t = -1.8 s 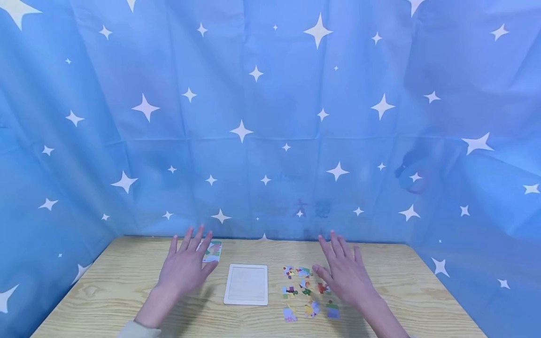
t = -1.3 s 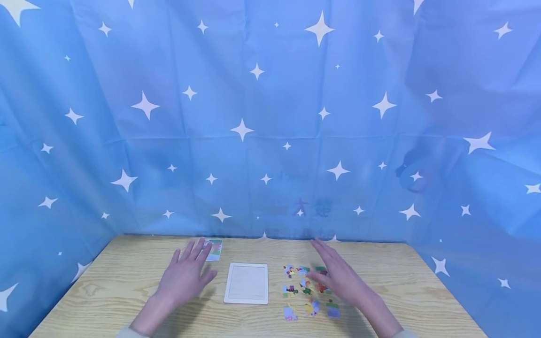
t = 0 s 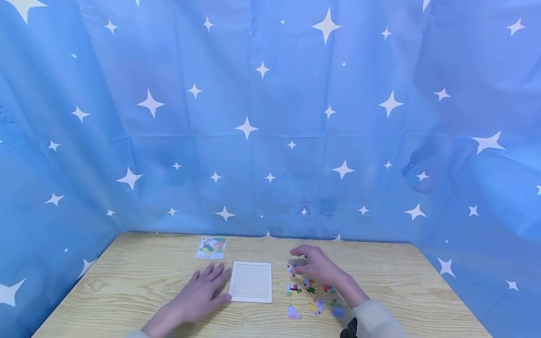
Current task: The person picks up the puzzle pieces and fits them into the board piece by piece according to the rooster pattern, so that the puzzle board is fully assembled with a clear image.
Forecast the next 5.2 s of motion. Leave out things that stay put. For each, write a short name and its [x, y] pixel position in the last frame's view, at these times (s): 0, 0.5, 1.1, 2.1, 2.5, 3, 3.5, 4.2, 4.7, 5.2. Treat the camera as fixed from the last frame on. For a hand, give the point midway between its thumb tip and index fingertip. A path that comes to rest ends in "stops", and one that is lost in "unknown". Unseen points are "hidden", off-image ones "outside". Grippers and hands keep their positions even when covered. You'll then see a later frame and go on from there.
corner puzzle piece with rooster head: [292, 269] [292, 270] [293, 268] [294, 267] [293, 267] [287, 260] [265, 260] [243, 266] [241, 269] [240, 269]
right hand: [297, 262] [298, 267] [296, 269] [298, 267] [299, 266] [292, 257] [271, 257] [249, 265] [247, 270] [245, 274]

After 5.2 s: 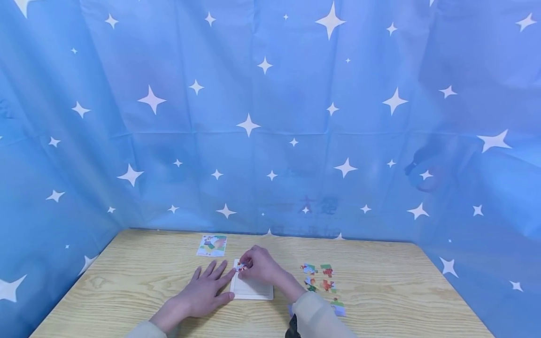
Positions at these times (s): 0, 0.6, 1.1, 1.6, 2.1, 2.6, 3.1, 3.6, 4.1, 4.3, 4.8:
light blue edge puzzle piece: hidden hidden hidden hidden hidden hidden [309, 268] [309, 268] [307, 267] [306, 266] [289, 262]
right hand: [246, 272] [246, 272] [246, 272] [246, 272] [271, 258] [309, 260] [317, 269] [316, 271] [315, 270] [312, 268] [295, 262]

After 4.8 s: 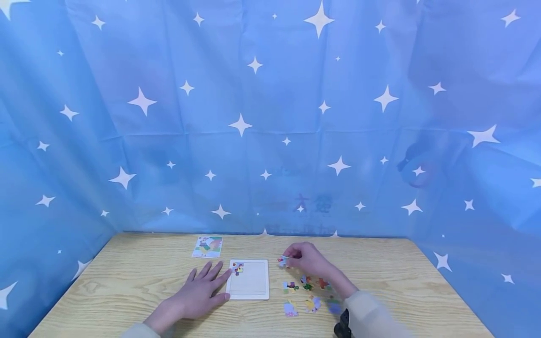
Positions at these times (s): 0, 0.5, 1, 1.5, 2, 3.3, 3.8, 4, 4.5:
light blue edge puzzle piece: [284, 261] [257, 265] [248, 267] stops
right hand: [290, 261] [264, 263] [256, 265] [255, 268] [253, 268] [251, 270] [252, 270] [253, 267] [293, 256]

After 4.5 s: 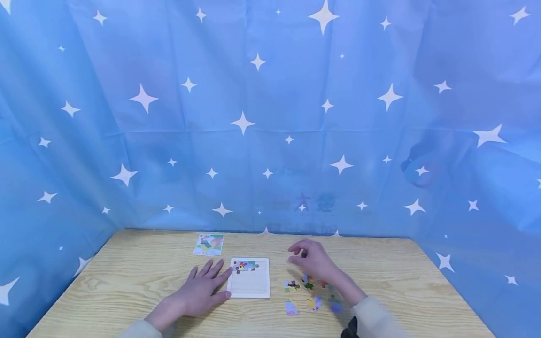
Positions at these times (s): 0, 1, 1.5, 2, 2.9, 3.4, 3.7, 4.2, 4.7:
green and red corner puzzle piece: [324, 268] [324, 267] [325, 267] [327, 266] [311, 258] [280, 257] [268, 259] [260, 264] [259, 266]
right hand: [294, 255] [331, 266] [329, 267] [330, 269] [315, 256] [284, 255] [273, 256] [265, 262] [265, 264]

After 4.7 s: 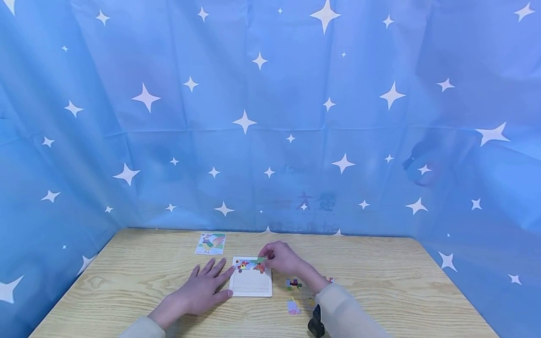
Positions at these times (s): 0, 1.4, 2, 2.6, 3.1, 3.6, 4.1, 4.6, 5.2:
edge puzzle piece with dark rooster chest: [293, 283] [293, 283] [293, 283] [293, 283] [293, 282] [293, 281] [290, 279] [273, 269] [252, 270]
right hand: [267, 263] [267, 265] [290, 254] [300, 280] [300, 286] [299, 286] [297, 282] [281, 270] [260, 268]

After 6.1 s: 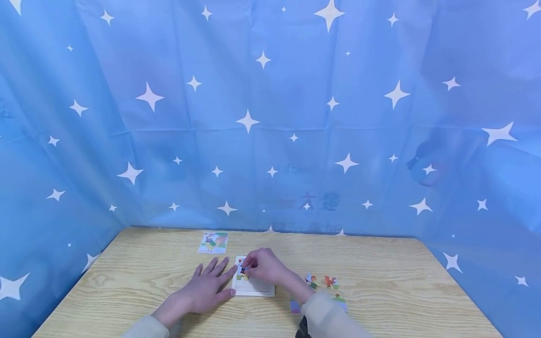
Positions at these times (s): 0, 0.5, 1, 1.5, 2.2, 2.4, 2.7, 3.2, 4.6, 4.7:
center puzzle piece with green rooster wing: [312, 281] [312, 281] [312, 281] [312, 281] [312, 281] [312, 281] [312, 281] [312, 281] [295, 269] [288, 267]
right hand: [250, 273] [250, 275] [249, 274] [248, 276] [264, 262] [284, 259] [307, 267] [317, 281] [300, 263] [294, 261]

